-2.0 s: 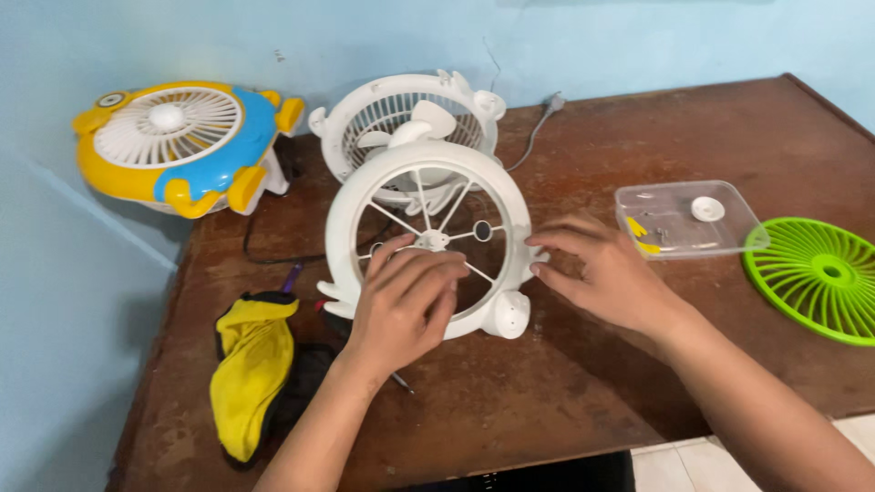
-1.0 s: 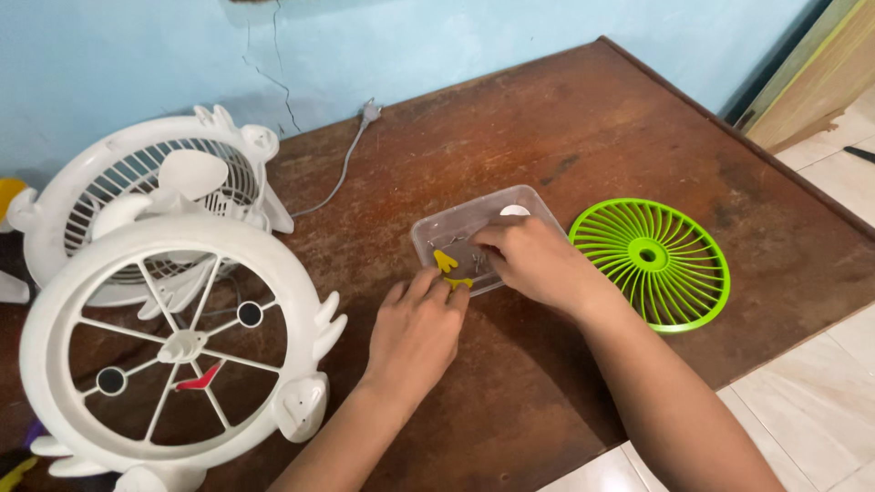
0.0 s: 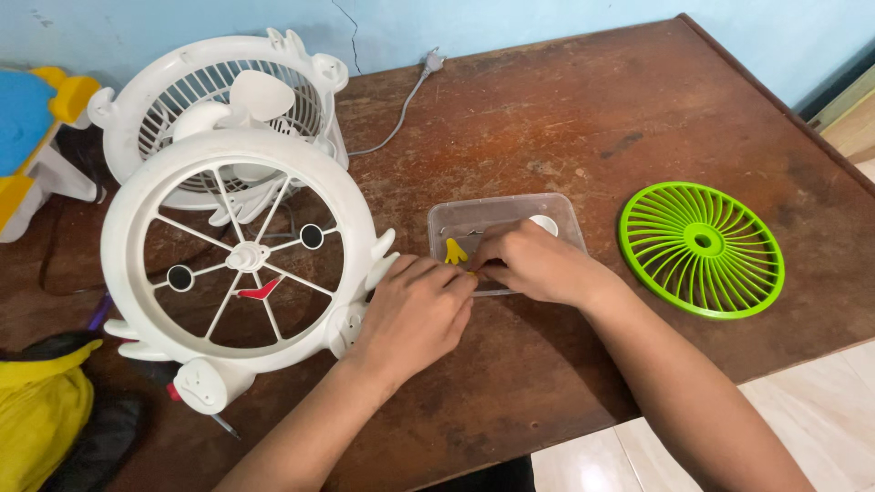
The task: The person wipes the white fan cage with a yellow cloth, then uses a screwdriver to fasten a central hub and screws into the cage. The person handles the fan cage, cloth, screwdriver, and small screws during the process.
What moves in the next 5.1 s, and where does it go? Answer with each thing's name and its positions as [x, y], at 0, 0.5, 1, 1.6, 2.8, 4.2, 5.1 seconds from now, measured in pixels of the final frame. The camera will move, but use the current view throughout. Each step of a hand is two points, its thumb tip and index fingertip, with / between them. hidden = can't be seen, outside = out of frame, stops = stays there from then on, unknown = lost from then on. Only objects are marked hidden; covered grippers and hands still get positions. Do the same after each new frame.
white spoked front fan cage: [246, 257] [246, 257] [246, 257] [226, 267] [253, 252] stops
red and black screwdriver: [168, 383] [168, 383] [168, 383] [168, 383] [125, 362] [369, 215] [367, 223]
small metal screw: hidden [487, 265] [478, 257] [69, 387] outside [229, 287] [192, 295]
left hand: [466, 300]/[466, 285] [475, 279]/[473, 261] [460, 273]/[450, 262] [59, 393]/[47, 383] outside [225, 294]/[212, 282] [193, 295]/[174, 287]
right hand: [487, 274]/[478, 265] [499, 252]/[492, 257] [505, 249]/[492, 265] [170, 438]/[148, 425] [111, 392]/[89, 351] [348, 234]/[350, 212] [343, 233]/[341, 231]

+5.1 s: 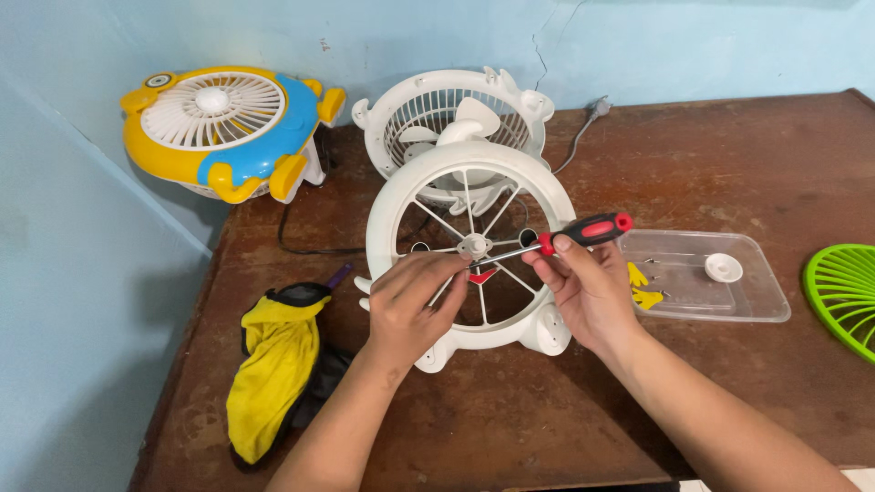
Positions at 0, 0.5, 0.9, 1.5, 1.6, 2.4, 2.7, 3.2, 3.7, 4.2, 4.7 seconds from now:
red and black screwdriver: [569, 236] [597, 222] [583, 234] [603, 224] [597, 224] [596, 238] [596, 231] [598, 232] [577, 221] [562, 226] [500, 232]
small metal screw: [469, 268] [479, 248] [485, 247] [485, 262] [485, 265] [477, 268] [475, 264] [486, 250] [486, 247] [484, 244] hidden
left hand: [463, 269]/[463, 258] [460, 269]/[466, 253] [461, 276]/[476, 249] [485, 279]/[474, 250] [487, 277]/[477, 256] [472, 274]/[471, 261] [480, 278]/[473, 249] [464, 275]/[480, 248] stops
right hand: [563, 240]/[558, 238] [587, 225]/[575, 224] [564, 240]/[565, 234] [602, 226]/[587, 227] [600, 227]/[582, 229] [578, 253]/[575, 227] [584, 242]/[583, 222] [570, 238]/[579, 233] [549, 227]/[562, 224] [530, 237]/[545, 225] [473, 262]/[501, 229]

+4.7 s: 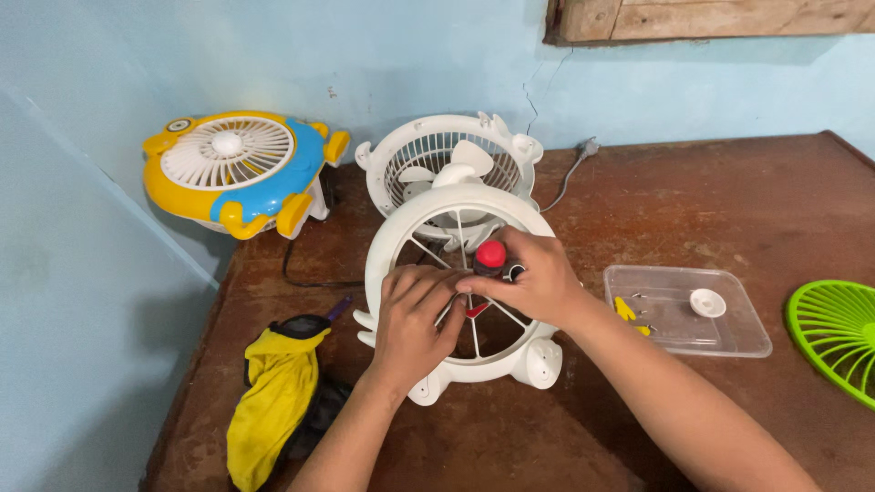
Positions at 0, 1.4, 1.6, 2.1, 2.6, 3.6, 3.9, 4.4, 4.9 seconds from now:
red and black screwdriver: [489, 260] [512, 264] [504, 259] [504, 250] [510, 247] [508, 245] [525, 244] [519, 232] [515, 242]
left hand: [459, 297]/[465, 276] [507, 278]/[514, 250] [497, 273]/[507, 246] [468, 312]/[465, 256] [463, 286]/[467, 263] [470, 289]/[469, 269] [472, 287]/[473, 268] [469, 287]/[470, 267] [468, 288]/[466, 271]
right hand: [464, 287]/[491, 256] [500, 290]/[499, 255] [498, 287]/[484, 250] [472, 275]/[482, 257] [498, 272]/[479, 262] [501, 273]/[489, 260] [490, 263]/[513, 250] [511, 254]/[496, 236] [476, 265]/[501, 250]

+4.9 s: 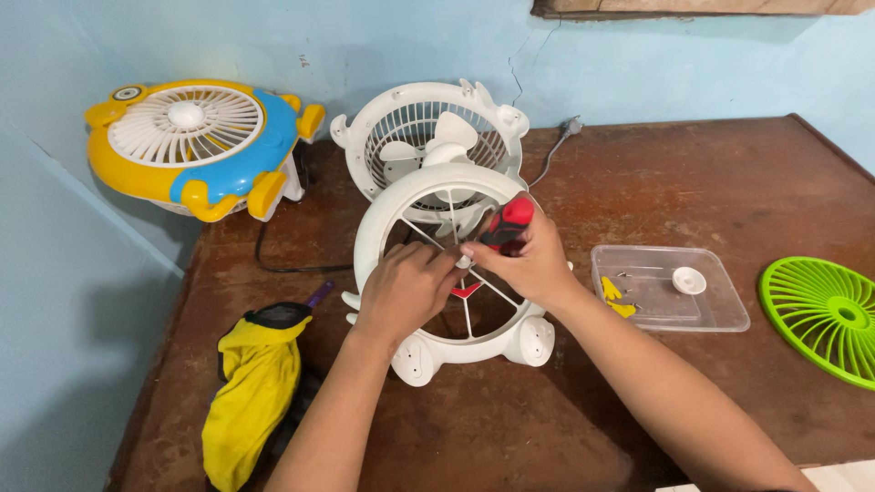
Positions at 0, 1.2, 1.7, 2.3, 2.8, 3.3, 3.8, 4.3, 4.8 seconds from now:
white spoked front fan cage: [459, 261] [457, 262] [459, 264] [459, 263] [458, 265] [457, 269] [457, 269] [454, 275] [445, 334]
red and black screwdriver: [507, 225] [496, 243] [502, 230] [503, 245] [486, 227] [499, 230] [490, 226] [504, 212] [503, 248]
left hand: [459, 274]/[456, 256] [458, 273]/[456, 254] [459, 275]/[458, 251] [458, 274]/[460, 251] [440, 250]/[452, 225] [504, 241]/[504, 210] [487, 236]/[496, 206] [453, 300]/[456, 261] [442, 357]/[454, 313]
right hand: [467, 250]/[493, 233] [468, 265]/[477, 236] [476, 251]/[490, 234] [487, 267]/[475, 247] [470, 255]/[486, 239] [484, 257]/[483, 231] [478, 252]/[480, 234] [490, 238]/[486, 225] [491, 281]/[482, 267]

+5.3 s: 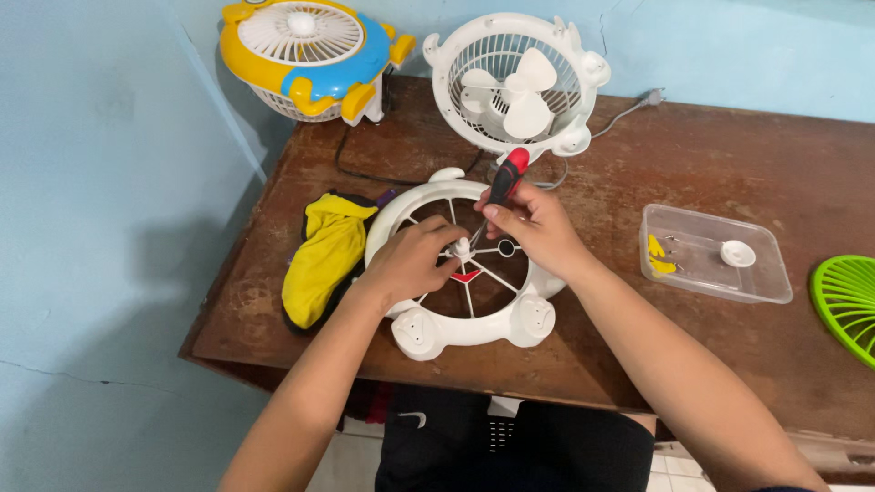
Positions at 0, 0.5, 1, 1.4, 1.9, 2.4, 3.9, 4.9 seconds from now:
white spoked front fan cage: [462, 253] [468, 230] stops
red and black screwdriver: [502, 184] [493, 163] [503, 155] [483, 156] [492, 156] [486, 145] [503, 154] [512, 158]
left hand: [458, 262]/[467, 237] [461, 222]/[471, 202] [511, 164]/[506, 121] [487, 154]/[484, 117] [504, 166]/[494, 119] [493, 142]/[494, 102] [501, 169]/[496, 122] [518, 131]/[533, 125]
right hand: [490, 210]/[486, 201] [484, 192]/[478, 182] [485, 193]/[486, 164] [485, 189]/[476, 181] [486, 189]/[482, 166] [490, 185]/[482, 179] [497, 190]/[497, 169] [498, 200]/[493, 194]

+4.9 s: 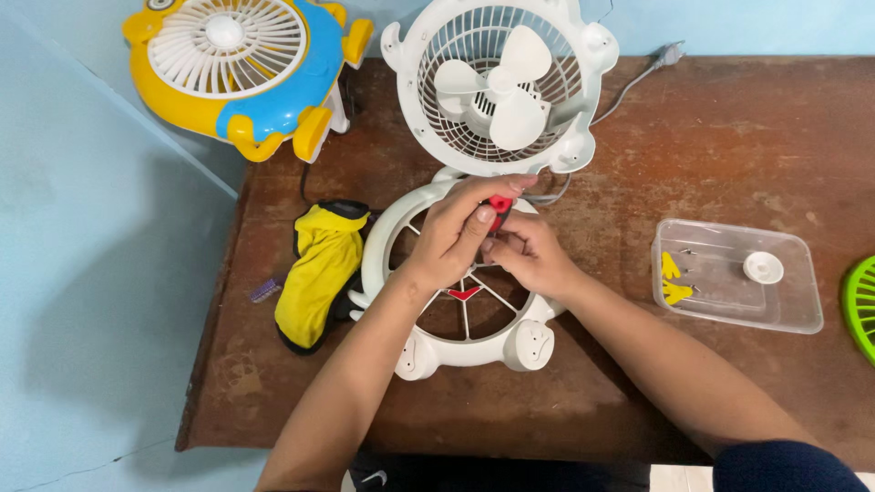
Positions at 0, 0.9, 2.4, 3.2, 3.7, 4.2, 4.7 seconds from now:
red and black screwdriver: [496, 213] [479, 214] [479, 226] [475, 224] [471, 231] [479, 217] [471, 221]
left hand: [494, 207]/[515, 192] [496, 230]/[493, 190] [486, 248]/[485, 200] [481, 247]/[478, 202] [481, 254]/[479, 209] [477, 248]/[480, 198] [472, 248]/[476, 202]
right hand: [488, 247]/[481, 239] [472, 247]/[469, 224] [479, 254]/[472, 234] [477, 251]/[476, 245] [471, 257]/[467, 240] [470, 249]/[474, 231] [469, 253]/[468, 239]

